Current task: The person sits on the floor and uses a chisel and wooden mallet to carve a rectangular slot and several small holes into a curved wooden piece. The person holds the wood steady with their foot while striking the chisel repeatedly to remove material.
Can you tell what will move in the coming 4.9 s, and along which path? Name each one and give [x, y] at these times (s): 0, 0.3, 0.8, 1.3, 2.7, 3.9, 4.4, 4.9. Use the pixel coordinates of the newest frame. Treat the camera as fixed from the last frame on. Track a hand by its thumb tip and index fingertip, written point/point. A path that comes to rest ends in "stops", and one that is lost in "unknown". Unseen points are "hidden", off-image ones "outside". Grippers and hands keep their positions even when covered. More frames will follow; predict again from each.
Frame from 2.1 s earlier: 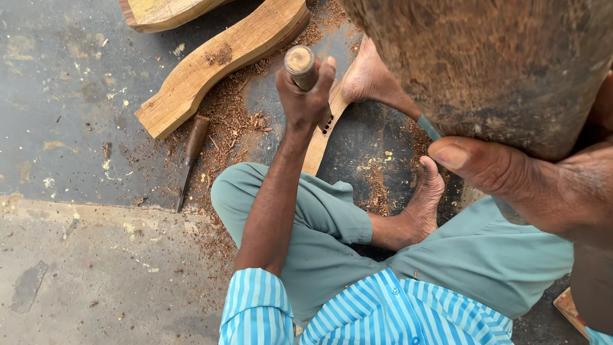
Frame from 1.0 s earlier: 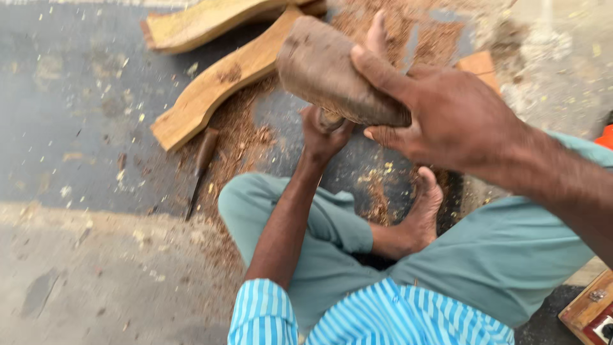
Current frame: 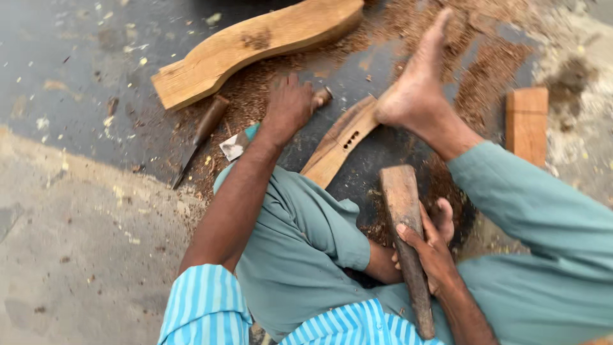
wooden mallet: [406, 235] [406, 233] [408, 229] [407, 227] [469, 202] outside outside [597, 213]
narrow chisel with wooden handle: [199, 140] [187, 164] [356, 132] [354, 156] [370, 161] [304, 141] [348, 147] [351, 153]
left hand: [315, 101]/[302, 90] [216, 119]/[211, 100] [406, 103]/[389, 90] [393, 120]/[382, 112] [402, 122]/[390, 111] [349, 79]/[346, 82] [393, 111]/[384, 105] [392, 114]/[378, 107]
right hand: [401, 229]/[413, 202] [401, 227]/[412, 202] [400, 220]/[408, 197] [400, 220]/[410, 196] [444, 236]/[444, 204] outside [384, 66]/[398, 37] [461, 133]/[511, 47]

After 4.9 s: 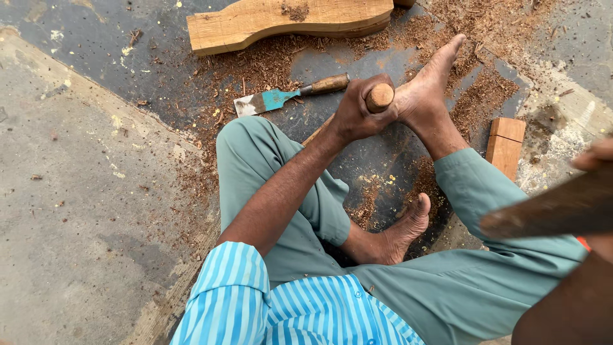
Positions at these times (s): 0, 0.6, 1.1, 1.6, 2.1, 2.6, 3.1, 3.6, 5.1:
wooden mallet: [556, 209] outside [574, 190] outside outside outside [444, 109] [385, 215] [380, 223]
narrow chisel with wooden handle: [374, 103] [388, 103] [399, 99] [384, 113] [378, 111] [380, 107] [380, 104] [393, 106] [338, 131]
left hand: [399, 110]/[388, 101] [409, 106]/[399, 102] [420, 108]/[416, 103] [406, 121]/[396, 113] [401, 119]/[393, 111] [404, 123]/[397, 111] [396, 115]/[394, 107] [427, 110]/[418, 114] [360, 131]/[350, 134]
right hand: [459, 127]/[512, 63] [403, 55]/[463, 31] [405, 104]/[514, 27] [377, 88]/[449, 6] [380, 80]/[430, 7] [515, 133]/[552, 107] [432, 154]/[470, 102] [377, 228]/[401, 197] [367, 234]/[389, 203]

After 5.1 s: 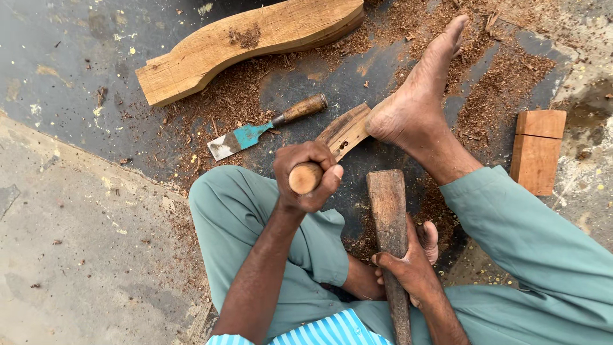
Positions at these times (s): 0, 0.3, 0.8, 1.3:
wooden mallet: [391, 240] [389, 239] [518, 289] [511, 294]
narrow chisel with wooden handle: [311, 172] [312, 169] [405, 194] [406, 186]
left hand: [337, 169]/[326, 173] [343, 166]/[334, 168] [450, 234]/[446, 219] [439, 222]/[445, 204]
right hand: [375, 257]/[401, 213] [375, 255]/[400, 212] [446, 321]/[442, 289] [459, 316]/[482, 281]

